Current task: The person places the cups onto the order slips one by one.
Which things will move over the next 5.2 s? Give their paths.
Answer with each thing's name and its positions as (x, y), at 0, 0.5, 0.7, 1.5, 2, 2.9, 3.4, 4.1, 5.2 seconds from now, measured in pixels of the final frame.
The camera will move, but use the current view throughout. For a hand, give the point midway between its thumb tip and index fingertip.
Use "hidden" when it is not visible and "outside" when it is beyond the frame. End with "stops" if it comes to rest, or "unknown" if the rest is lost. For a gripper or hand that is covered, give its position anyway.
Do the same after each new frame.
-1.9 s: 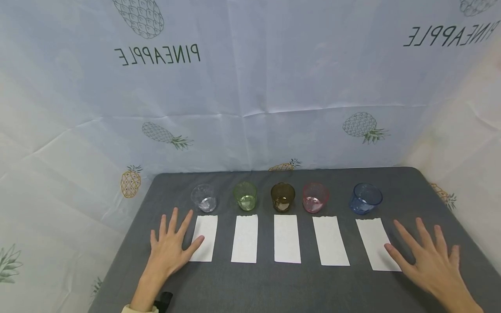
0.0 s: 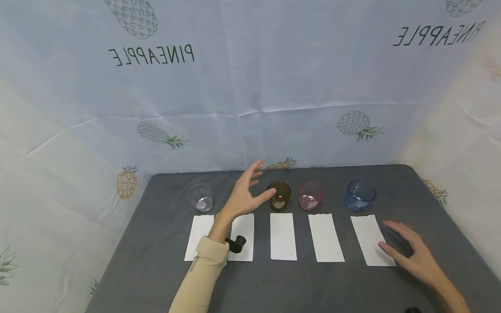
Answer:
left hand: (268, 175) (304, 167) (317, 166) (333, 163) (347, 166) (358, 178) (367, 186) (367, 190) (366, 193)

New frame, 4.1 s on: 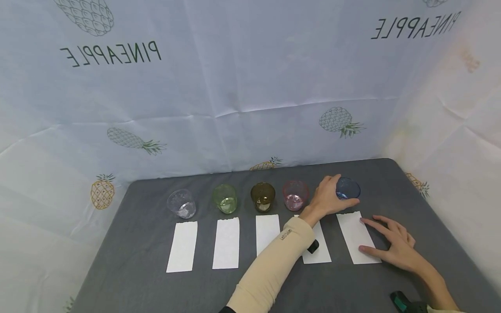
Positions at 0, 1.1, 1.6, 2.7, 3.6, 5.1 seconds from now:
blue transparent cup: (348, 192) (347, 191) (352, 192) (359, 205) (362, 215) (365, 228)
left hand: (352, 188) (351, 190) (357, 190) (365, 204) (367, 215) (371, 230)

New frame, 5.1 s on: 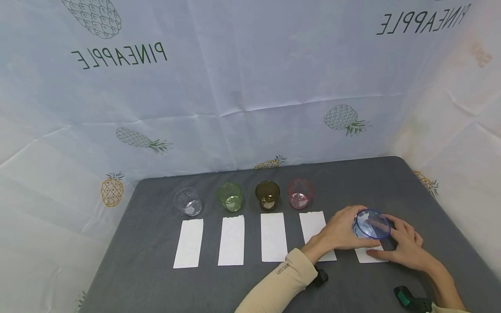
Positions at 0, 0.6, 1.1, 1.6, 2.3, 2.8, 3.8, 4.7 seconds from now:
left hand: (377, 228) (376, 229) (376, 228) (374, 221) (358, 212) (346, 199) (316, 180) (310, 180)
right hand: (376, 242) (375, 242) (376, 243) (374, 241) (390, 233) (393, 225) (363, 223) (322, 228)

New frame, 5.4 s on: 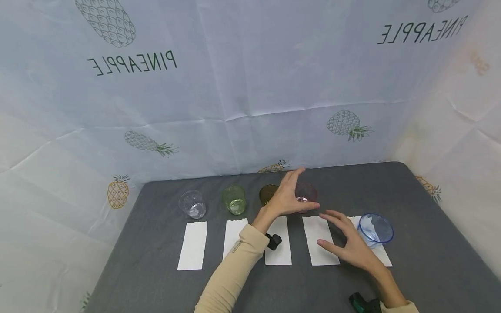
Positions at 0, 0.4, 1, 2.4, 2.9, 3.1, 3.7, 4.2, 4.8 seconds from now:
pink transparent cup: (306, 197) (306, 197) (306, 197) (307, 197) (307, 197) (307, 197) (309, 197) (314, 198) (319, 202)
left hand: (313, 187) (314, 191) (312, 194) (312, 195) (313, 195) (313, 195) (315, 195) (321, 196) (328, 200)
right hand: (321, 231) (320, 234) (321, 238) (325, 242) stops

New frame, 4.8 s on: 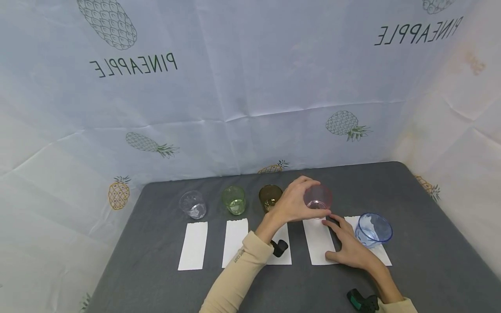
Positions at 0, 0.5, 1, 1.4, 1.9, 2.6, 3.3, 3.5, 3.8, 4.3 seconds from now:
pink transparent cup: (318, 200) (320, 207) (322, 212) (322, 216) (324, 223) (324, 227) stops
left hand: (327, 199) (330, 208) (332, 214) (332, 219) (333, 227) stops

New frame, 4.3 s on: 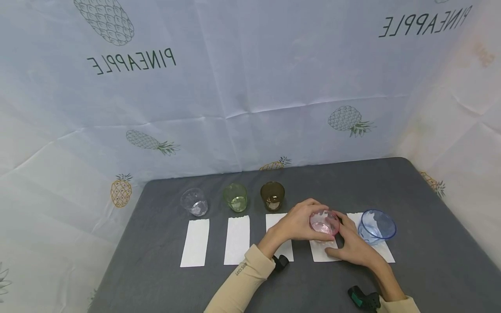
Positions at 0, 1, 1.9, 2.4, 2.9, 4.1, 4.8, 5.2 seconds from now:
left hand: (333, 227) (333, 228) (332, 222) (310, 207) (290, 194) (280, 189) stops
right hand: (326, 237) (325, 238) (329, 228) (333, 221) (329, 220) (289, 234) (278, 239) (279, 237)

